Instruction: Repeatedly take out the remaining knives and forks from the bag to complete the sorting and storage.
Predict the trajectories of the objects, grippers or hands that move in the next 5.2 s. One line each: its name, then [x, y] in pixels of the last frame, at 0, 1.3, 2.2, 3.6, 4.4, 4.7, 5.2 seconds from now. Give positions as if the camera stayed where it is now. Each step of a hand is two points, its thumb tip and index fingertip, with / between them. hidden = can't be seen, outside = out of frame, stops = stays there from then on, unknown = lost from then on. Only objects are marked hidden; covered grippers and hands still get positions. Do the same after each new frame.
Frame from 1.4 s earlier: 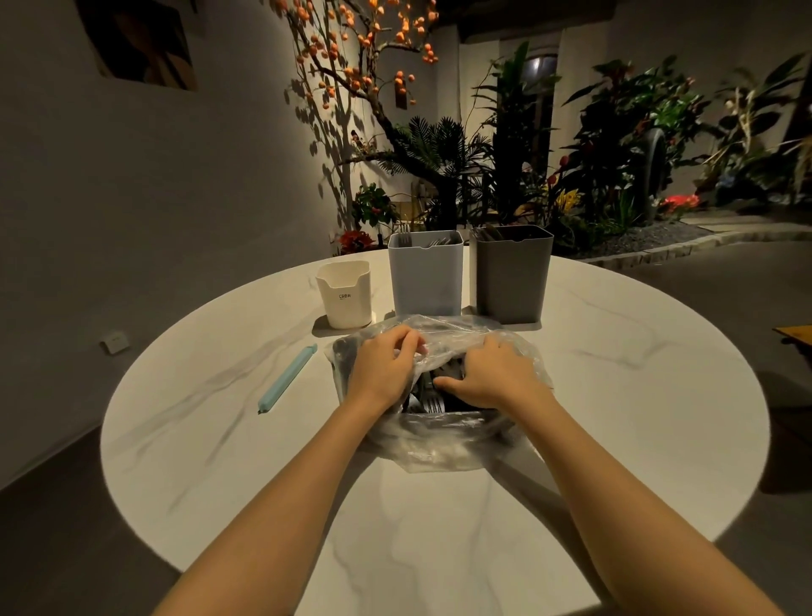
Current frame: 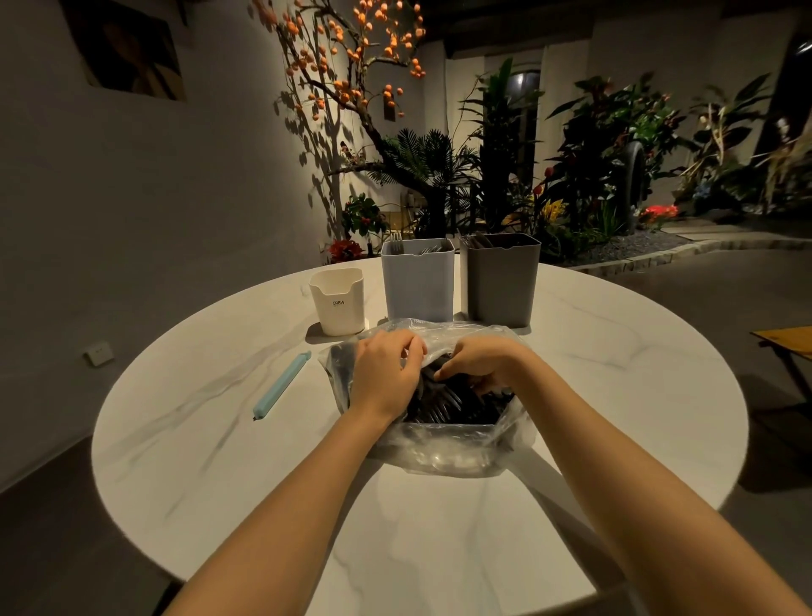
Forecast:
bunch of black plastic forks: hidden [476, 356] [443, 271] [457, 300] [464, 307] [482, 304] [481, 306]
bunch of black plastic knives: hidden [469, 356] [441, 289] [425, 346] [423, 350] [423, 348] [437, 348]
left hand: [414, 335]/[422, 355] [454, 359]/[456, 340] [454, 294]/[465, 310] [456, 314]/[462, 328] [439, 314]/[446, 323] [435, 309]/[447, 326] [446, 297]/[465, 330]
right hand: [435, 374]/[446, 372] [476, 311]/[454, 350] [448, 288]/[439, 297] [441, 297]/[443, 315] [448, 303]/[436, 314] [470, 300]/[459, 311] [460, 284]/[448, 305]

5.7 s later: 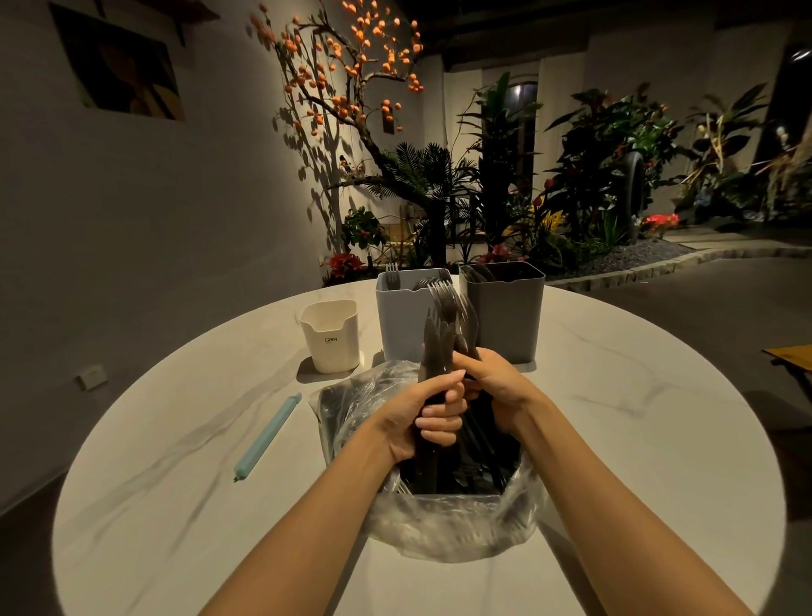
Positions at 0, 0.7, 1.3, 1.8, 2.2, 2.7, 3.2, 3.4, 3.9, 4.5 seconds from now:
bunch of black plastic forks: [462, 349] [465, 352] [492, 350] [531, 338] [576, 321] [569, 344] [562, 344] [565, 343] [565, 326] [575, 274]
bunch of black plastic knives: [431, 400] [429, 399] [421, 389] [460, 342] [495, 322] [499, 329] [505, 331] [518, 334] [526, 311] [480, 232]
left hand: [468, 373]/[457, 400] [447, 363]/[462, 377] [427, 346]/[441, 368] [466, 305]/[477, 328] [490, 286]/[509, 314] [509, 303]/[524, 324] [520, 305]/[524, 332] [534, 315]/[534, 335] [535, 297]/[539, 309] [478, 218]/[487, 235]
right hand: [442, 349]/[448, 373] [445, 343]/[446, 366] [491, 322]/[472, 338] [515, 312]/[497, 326] [563, 304]/[551, 332] [552, 330]/[549, 359] [546, 341]/[538, 361] [550, 340]/[540, 357] [551, 318]/[537, 338] [556, 274]/[540, 288]

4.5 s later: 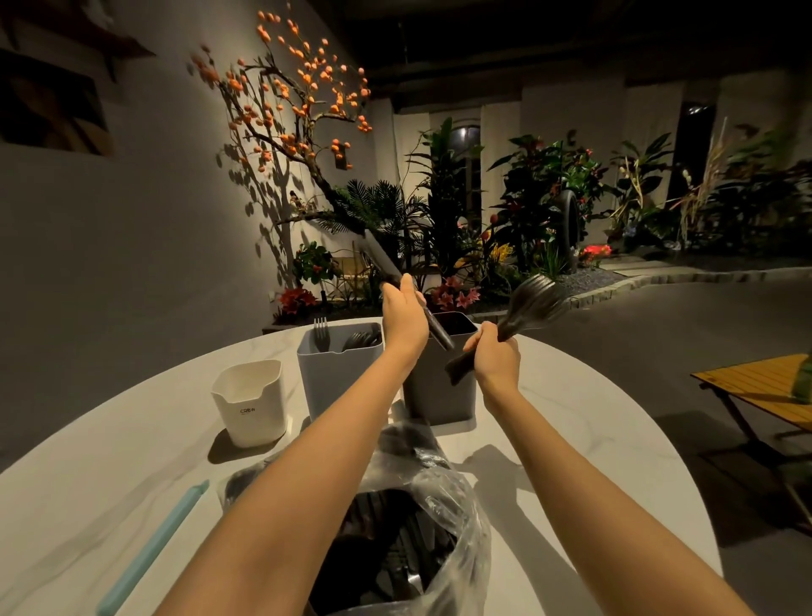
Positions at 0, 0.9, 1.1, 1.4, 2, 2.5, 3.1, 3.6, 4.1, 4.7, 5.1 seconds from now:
bunch of black plastic forks: [504, 330] [499, 339] [485, 331] [450, 320] [365, 334] hidden hidden hidden hidden hidden hidden
bunch of black plastic knives: [406, 288] [415, 319] hidden hidden hidden hidden hidden hidden hidden hidden hidden
left hand: [403, 274]/[413, 291] [428, 309]/[402, 295] [402, 305]/[401, 301] [364, 319]/[375, 327] [330, 334]/[343, 336] [343, 342]/[357, 338] [348, 373]/[354, 381] [347, 459]/[348, 486] [324, 490]/[337, 476] [323, 487]/[337, 483] [336, 495]/[346, 490]
right hand: [485, 329]/[469, 345] [472, 336]/[454, 352] [452, 328]/[437, 341] [417, 315]/[406, 325] [367, 307]/[381, 314] [367, 341]/[358, 328] [371, 385]/[371, 391] [361, 458]/[370, 492] [349, 520]/[396, 507] [341, 515]/[376, 515] [364, 502]/[384, 499]

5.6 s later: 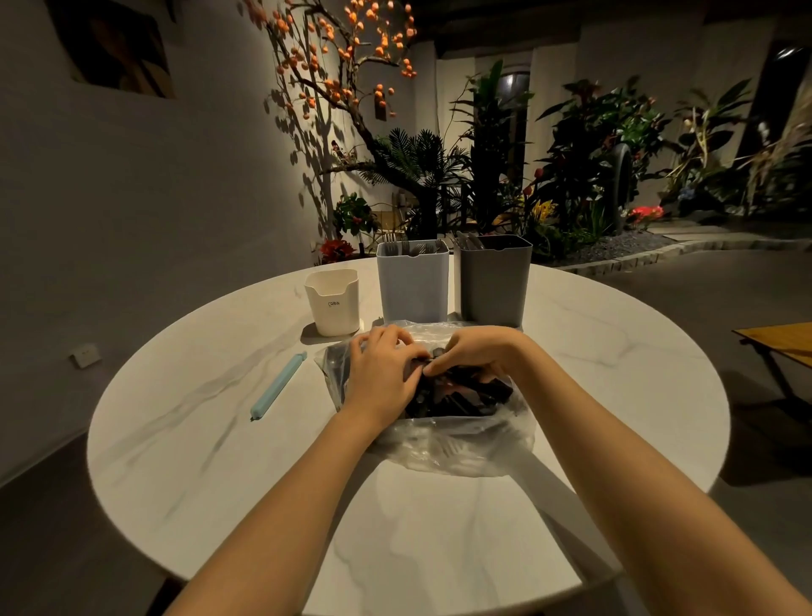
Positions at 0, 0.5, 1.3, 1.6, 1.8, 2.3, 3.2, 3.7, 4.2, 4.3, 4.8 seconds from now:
bunch of black plastic forks: hidden hidden [454, 366] [460, 366] [460, 366] [466, 376] [458, 363] [469, 318] [466, 328] [459, 329] [426, 331]
left hand: [422, 363]/[425, 350] [417, 362]/[425, 345] [406, 354]/[406, 335] [399, 351]/[396, 325] [409, 360]/[402, 335] [409, 361]/[419, 342] [402, 350]/[402, 312] [453, 334]/[453, 336] [442, 358]/[441, 334] [436, 345]/[433, 330] [421, 320]/[437, 321]
right hand: [423, 367]/[442, 370] [412, 370]/[442, 379] [426, 370]/[446, 381] [446, 368]/[452, 381] [438, 362]/[453, 378] [446, 383]/[449, 395] [418, 348]/[424, 364] [464, 282]/[450, 295] [481, 304]/[466, 313] [478, 309]/[466, 322] [451, 319]/[441, 321]

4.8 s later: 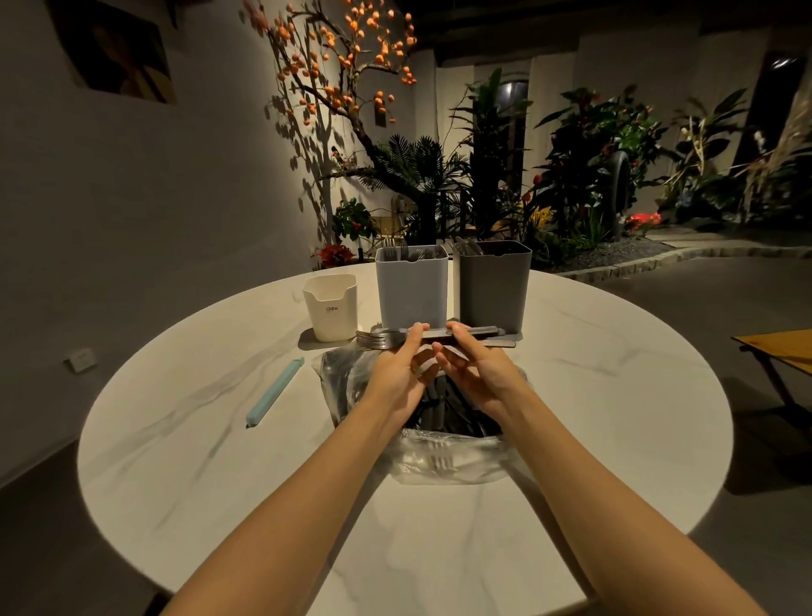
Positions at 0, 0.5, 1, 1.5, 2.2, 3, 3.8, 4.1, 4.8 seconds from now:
bunch of black plastic forks: [425, 337] [396, 335] [421, 328] [431, 330] [438, 353] [469, 319] [514, 264] [513, 261] [469, 255]
black plastic knife: hidden hidden [397, 332] [396, 334] [400, 337] [421, 286] [433, 224] [464, 235] hidden
left hand: [420, 326]/[436, 327] [402, 326]/[420, 332] [411, 338]/[418, 332] [398, 333]/[408, 334] [401, 330]/[433, 326] [423, 279]/[437, 290] [430, 220]/[447, 220] [470, 233]/[474, 239] [467, 233]/[479, 242]
right hand: [451, 325]/[440, 327] [433, 341]/[429, 340] [435, 346]/[429, 355] [437, 349]/[424, 358] [434, 357]/[416, 364] [470, 321]/[460, 328] [508, 266]/[498, 271] [510, 260]/[498, 264] [471, 258]/[462, 282]

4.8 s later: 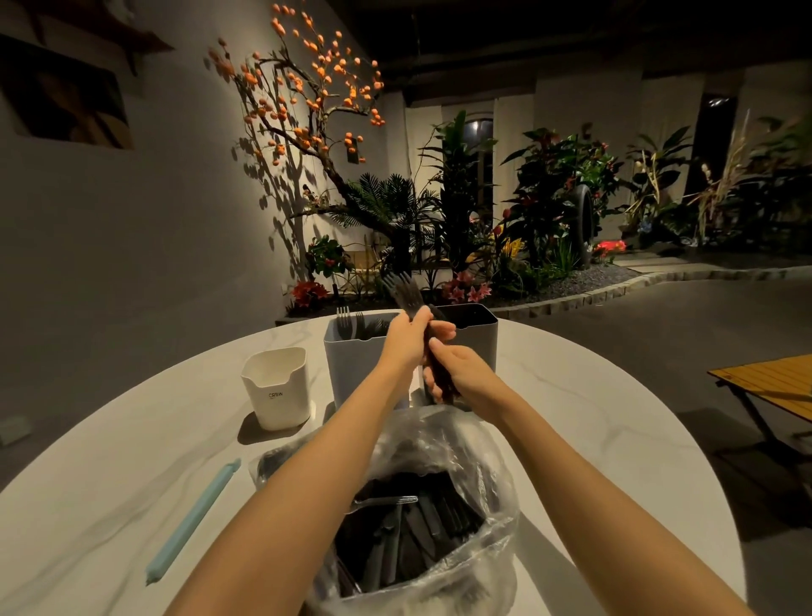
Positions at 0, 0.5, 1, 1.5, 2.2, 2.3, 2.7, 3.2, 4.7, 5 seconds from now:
bunch of black plastic forks: [426, 334] [365, 328] [322, 299] hidden hidden hidden hidden hidden hidden hidden
left hand: [424, 308]/[438, 318] [344, 300]/[363, 315] [311, 281]/[332, 291] [358, 312]/[358, 313] [379, 347]/[391, 376] [378, 360]/[390, 391] [379, 412]/[391, 440] [353, 455]/[357, 449] [342, 457]/[354, 445] [358, 474]/[371, 479]
right hand: [428, 338]/[419, 368] [393, 346]/[375, 352] [401, 348]/[384, 352] [397, 353]/[382, 359] [397, 362]/[390, 386] [396, 374]/[389, 403] [394, 438]/[390, 468] [361, 485]/[395, 493] [401, 481]/[435, 501] [421, 485]/[440, 514]

